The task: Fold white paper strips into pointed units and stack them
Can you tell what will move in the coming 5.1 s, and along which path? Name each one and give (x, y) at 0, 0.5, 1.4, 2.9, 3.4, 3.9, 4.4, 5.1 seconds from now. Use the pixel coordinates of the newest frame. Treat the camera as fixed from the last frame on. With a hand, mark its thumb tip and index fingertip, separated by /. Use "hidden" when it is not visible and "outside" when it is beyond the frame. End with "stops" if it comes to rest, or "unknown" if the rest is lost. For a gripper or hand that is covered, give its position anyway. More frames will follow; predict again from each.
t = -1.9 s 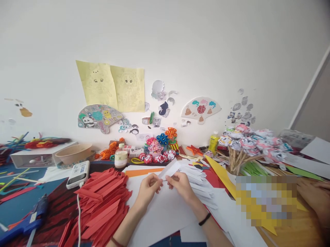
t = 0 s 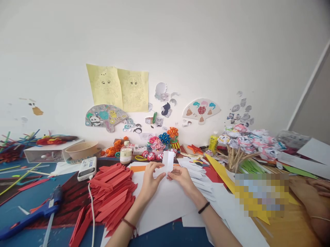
small folded white paper strip: (168, 164) (170, 164) (170, 164) (171, 169) (167, 178) (168, 180) stops
left hand: (166, 172)/(165, 166) (164, 171)/(164, 174) (164, 169)/(164, 173) (166, 172)/(166, 177) (163, 170)/(163, 170) (165, 174)/(168, 171) (165, 170)/(164, 171) (165, 169)/(165, 172)
right hand: (168, 173)/(167, 172) (166, 175)/(164, 171) (167, 173)/(166, 175) (170, 168)/(169, 169) (167, 173)/(165, 174) (165, 173)/(172, 179) (166, 173)/(176, 178) (167, 174)/(176, 179)

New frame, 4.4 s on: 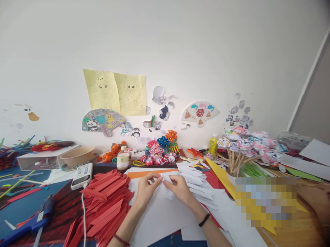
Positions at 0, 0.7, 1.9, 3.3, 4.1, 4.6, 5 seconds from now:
small folded white paper strip: (168, 186) (168, 187) (169, 183) (169, 185) (169, 182) (166, 182) (166, 169)
left hand: (162, 177)/(161, 178) (162, 176)/(162, 179) (163, 179)/(162, 180) (162, 177)/(161, 182) (164, 178)/(162, 186) (163, 178)/(161, 181) (163, 178)/(161, 181)
right hand: (164, 181)/(175, 186) (164, 181)/(174, 187) (166, 180)/(176, 185) (165, 181)/(174, 185) (166, 180)/(168, 184) (166, 180)/(168, 184) (167, 176)/(166, 179)

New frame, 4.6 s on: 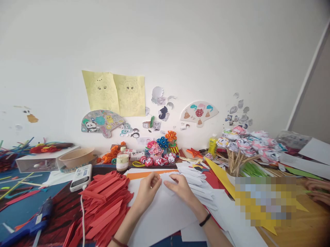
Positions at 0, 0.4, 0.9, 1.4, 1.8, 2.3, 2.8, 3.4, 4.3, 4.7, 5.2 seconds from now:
small folded white paper strip: (166, 183) (166, 169) (166, 172) (163, 171) (164, 172) (165, 174) (166, 173) (167, 171) (165, 180) (166, 192) (165, 202)
left hand: (162, 179)/(160, 182) (163, 178)/(160, 182) (161, 184)/(166, 179) (161, 179)/(162, 180) (160, 179)/(158, 175) (161, 179)/(157, 176) (160, 177)/(160, 182) (164, 181)/(163, 187) (159, 177)/(158, 179) (159, 189)/(157, 192) (156, 200)/(160, 197)
right hand: (165, 181)/(167, 184) (166, 177)/(165, 180) (167, 176)/(169, 183) (166, 178)/(164, 179) (164, 181)/(162, 179) (163, 181)/(161, 181) (163, 180)/(162, 181) (165, 178)/(164, 180) (171, 174)/(172, 180) (171, 188)/(173, 186) (172, 202)/(172, 196)

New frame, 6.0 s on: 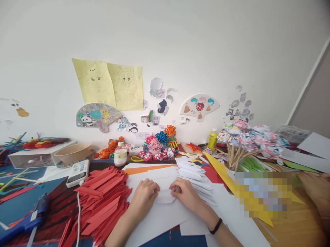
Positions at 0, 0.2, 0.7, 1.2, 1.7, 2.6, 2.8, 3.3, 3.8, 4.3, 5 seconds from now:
left hand: (155, 192)/(159, 194) (156, 192)/(160, 192) (159, 194)/(160, 197) (161, 199)/(158, 201) (160, 198)/(157, 201) (157, 191)/(160, 192) (163, 194)/(161, 193) (159, 186)/(160, 190) (160, 188)/(160, 191) (159, 186)/(161, 189) (161, 185)/(162, 191)
right hand: (174, 193)/(170, 190) (173, 193)/(170, 192) (171, 191)/(169, 197) (170, 195)/(171, 199) (170, 196)/(172, 201) (179, 201)/(172, 202) (176, 195)/(170, 199) (170, 192)/(170, 195) (168, 193)/(168, 195) (168, 194)/(168, 200) (168, 191)/(167, 197)

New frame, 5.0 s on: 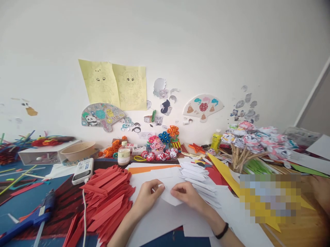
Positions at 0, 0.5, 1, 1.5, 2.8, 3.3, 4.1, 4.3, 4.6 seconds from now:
left hand: (165, 185)/(165, 191) (164, 184)/(164, 191) (162, 179)/(165, 184) (165, 185)/(165, 191) (161, 195)/(164, 195) (160, 195)/(164, 196) (163, 197)/(166, 199) (164, 195)/(166, 200) (166, 199)/(162, 204)
right hand: (171, 191)/(170, 197) (171, 192)/(170, 197) (172, 188)/(172, 193) (173, 188)/(178, 195) (174, 195)/(175, 197) (174, 200)/(173, 194) (174, 196)/(173, 195) (176, 194)/(176, 200) (173, 197)/(171, 199)

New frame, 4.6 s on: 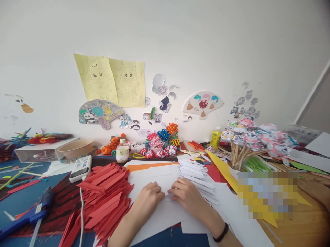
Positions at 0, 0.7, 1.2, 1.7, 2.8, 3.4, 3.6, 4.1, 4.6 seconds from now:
small folded white paper strip: (168, 197) (167, 198) (167, 196) (167, 197) (167, 198) (167, 193) (168, 193) (169, 192) (171, 189)
left hand: (164, 196)/(160, 201) (159, 197)/(161, 202) (160, 193)/(163, 194) (161, 195)/(164, 197) (163, 202)/(159, 202) (159, 189)/(160, 193) (161, 188)/(161, 194) (163, 187)/(163, 192) (164, 185)/(164, 189)
right hand: (171, 195)/(170, 196) (176, 197)/(173, 202) (173, 196)/(170, 194) (175, 196)/(172, 196) (176, 199)/(172, 201) (178, 191)/(176, 194) (176, 192)/(176, 195) (174, 194)/(174, 197) (177, 188)/(175, 189)

